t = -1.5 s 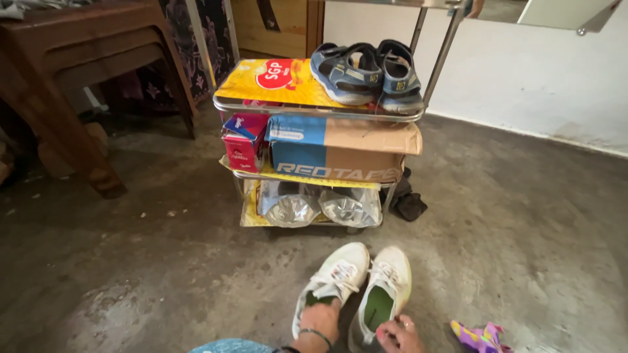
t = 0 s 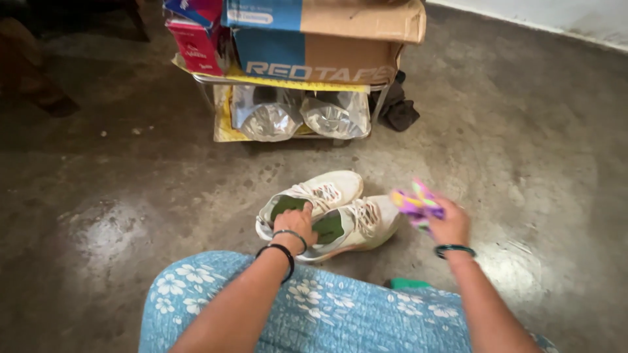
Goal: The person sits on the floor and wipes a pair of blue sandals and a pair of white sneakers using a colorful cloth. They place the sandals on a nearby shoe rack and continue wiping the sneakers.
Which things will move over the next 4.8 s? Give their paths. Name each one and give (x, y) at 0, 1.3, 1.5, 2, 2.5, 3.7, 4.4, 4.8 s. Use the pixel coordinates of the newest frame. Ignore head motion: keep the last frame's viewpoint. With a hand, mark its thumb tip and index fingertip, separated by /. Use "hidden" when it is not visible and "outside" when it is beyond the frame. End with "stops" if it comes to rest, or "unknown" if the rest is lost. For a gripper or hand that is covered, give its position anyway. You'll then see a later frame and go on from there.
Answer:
white sneaker (left foot): (312, 199) (265, 200) (265, 195) (254, 197) (274, 180) stops
white sneaker (right foot): (351, 227) (344, 230) (344, 230) (346, 231) (363, 216) (363, 214) (349, 221) (353, 218)
pink and purple patterned cloth: (418, 204) (319, 170) (363, 173) (324, 178) (251, 214) (355, 212) (373, 213) (348, 220)
left hand: (314, 233)/(308, 209) (313, 230)/(307, 206) (314, 228)/(311, 202) (316, 227)/(313, 206) (317, 226)/(318, 216) (341, 242)/(337, 214) (330, 246)/(330, 235) (326, 248)/(330, 236)
right hand: (424, 212)/(430, 198) (326, 191)/(331, 184) (366, 187)/(368, 183) (329, 195)/(328, 178) (255, 197)/(253, 197) (359, 239)/(362, 217) (376, 231)/(381, 222) (365, 235)/(354, 219)

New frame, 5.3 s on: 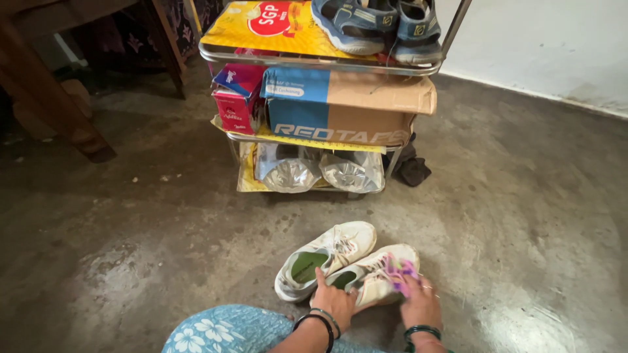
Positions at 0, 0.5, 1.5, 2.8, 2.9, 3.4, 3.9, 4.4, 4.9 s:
white sneaker (right foot): (371, 278) (377, 274) (378, 274) (354, 260) (349, 259) (348, 254) (360, 267) (358, 270) (358, 261)
pink and purple patterned cloth: (398, 275) (363, 279) (366, 278) (390, 274) (363, 284) (398, 272) (395, 266) (387, 265) (352, 288)
left hand: (347, 308)/(350, 291) (347, 312)/(347, 293) (348, 303)/(345, 296) (329, 284)/(330, 275) (324, 282)/(325, 270) (326, 279)/(327, 270) (351, 287)/(346, 273) (341, 289)/(336, 271) (336, 286)/(332, 272)
right hand: (411, 295)/(404, 277) (377, 303)/(371, 282) (375, 306)/(368, 281) (396, 301)/(396, 283) (377, 300)/(376, 288) (397, 292)/(401, 277) (401, 287)/(402, 275) (391, 274)/(392, 261) (363, 304)/(356, 297)

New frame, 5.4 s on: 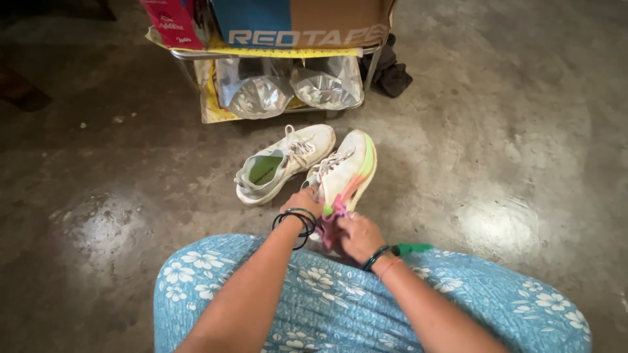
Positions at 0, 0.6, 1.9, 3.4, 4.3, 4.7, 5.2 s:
white sneaker (left foot): (286, 161) (286, 161) (286, 161) (328, 190) stops
white sneaker (right foot): (341, 178) (342, 176) (339, 171) (441, 176) stops
pink and purple patterned cloth: (334, 220) (342, 190) (342, 185) (433, 170) (355, 198) (376, 174) (368, 181)
left hand: (321, 204)/(315, 187) (323, 204)/(317, 186) (325, 201)/(320, 184) (330, 214)/(324, 199) (334, 211)/(325, 206) (335, 210)/(325, 207) (329, 217)/(328, 202)
right hand: (345, 226)/(340, 219) (343, 215)/(344, 204) (352, 209)/(341, 187) (417, 183)/(426, 172) (356, 211)/(361, 199) (370, 191)/(381, 169) (376, 198)/(374, 179)

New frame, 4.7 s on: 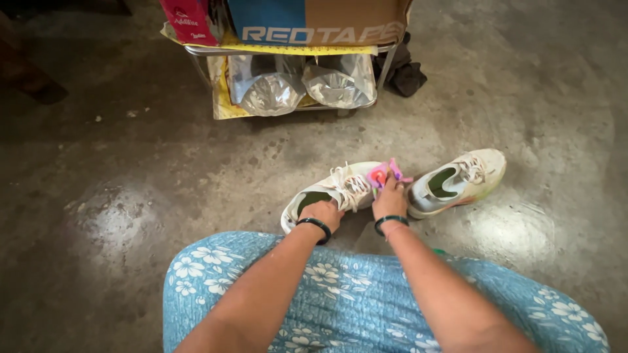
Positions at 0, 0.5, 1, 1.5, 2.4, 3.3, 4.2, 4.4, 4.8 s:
white sneaker (left foot): (336, 193) (342, 193) (352, 192) (343, 194) (351, 187) (348, 178) (337, 168) (328, 167) (316, 157)
pink and purple patterned cloth: (386, 176) (377, 183) (303, 181) (390, 169) (401, 192) (341, 192) (344, 158) (332, 160) (315, 130)
left hand: (343, 212)/(333, 208) (337, 220)/(336, 204) (337, 227)/(341, 208) (338, 231)/(344, 219) (328, 190)/(329, 189) (314, 187)/(313, 178) (326, 161)/(329, 164) (320, 161)/(323, 164) (323, 153)/(332, 149)
right hand: (379, 194)/(390, 171) (385, 201)/(383, 182) (307, 188)/(295, 187) (390, 182)/(389, 172) (399, 207)/(405, 194) (353, 205)/(342, 190) (362, 183)/(346, 164) (346, 183)/(331, 165) (335, 152)/(322, 138)

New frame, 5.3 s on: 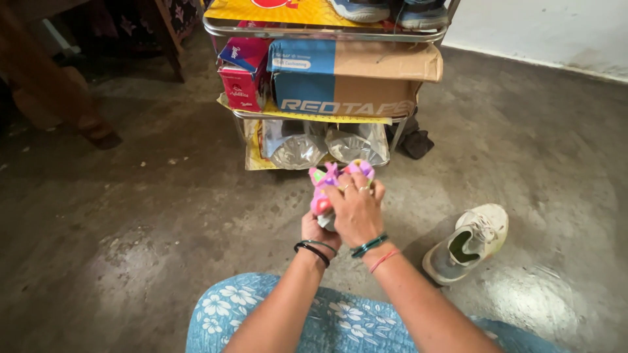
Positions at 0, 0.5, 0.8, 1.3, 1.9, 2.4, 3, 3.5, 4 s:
white sneaker (left foot): (329, 216) (321, 186) (339, 198) (330, 200) (327, 196) (323, 203) (333, 200) (337, 204) (330, 197)
pink and purple patterned cloth: (332, 184) (338, 206) (373, 191) (362, 218) (355, 202) (335, 180) (371, 185) (384, 241) (344, 211)
left hand: (322, 197)/(335, 189) (293, 184)/(311, 175) (314, 192)/(329, 183) (302, 196)/(315, 185) (304, 195)/(317, 184) (305, 197)/(320, 186) (305, 197)/(319, 187) (301, 198)/(314, 188) (304, 197)/(322, 187)
right hand: (336, 201)/(327, 189) (344, 223)/(338, 208) (369, 208)/(371, 191) (369, 233)/(364, 218) (361, 219)/(356, 202) (351, 198)/(343, 172) (374, 203)/(374, 178) (392, 249)/(394, 225) (347, 227)/(344, 202)

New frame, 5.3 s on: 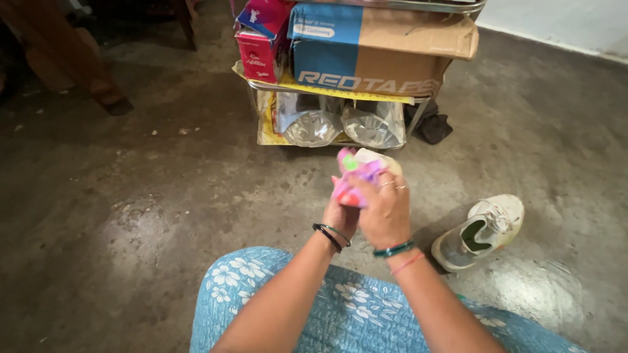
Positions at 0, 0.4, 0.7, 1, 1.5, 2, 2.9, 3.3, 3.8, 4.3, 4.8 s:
white sneaker (left foot): (375, 167) (364, 189) (371, 193) (380, 171) (374, 185) (360, 183) (356, 208) (357, 214) (366, 212) (364, 207) (379, 219)
pink and purple patterned cloth: (357, 178) (375, 170) (382, 169) (360, 191) (392, 163) (375, 164) (432, 208) (411, 235) (433, 243) (402, 244) (431, 240)
left hand: (336, 177)/(362, 171) (347, 177)/(374, 177) (354, 179)/(377, 177) (346, 176)/(366, 168) (355, 181)/(378, 178) (346, 176)/(370, 173) (402, 242)/(392, 230) (401, 261)/(393, 252) (397, 248)/(381, 247) (389, 249)/(381, 251) (363, 244)/(373, 234)
right hand: (365, 196)/(355, 176) (381, 192)/(364, 174) (385, 192)/(369, 174) (377, 204)/(358, 187) (393, 190)/(375, 173) (380, 190)/(364, 174) (427, 217)/(436, 201) (413, 249)/(413, 235) (428, 254)/(430, 249) (406, 263)/(407, 245) (430, 244)/(440, 229)

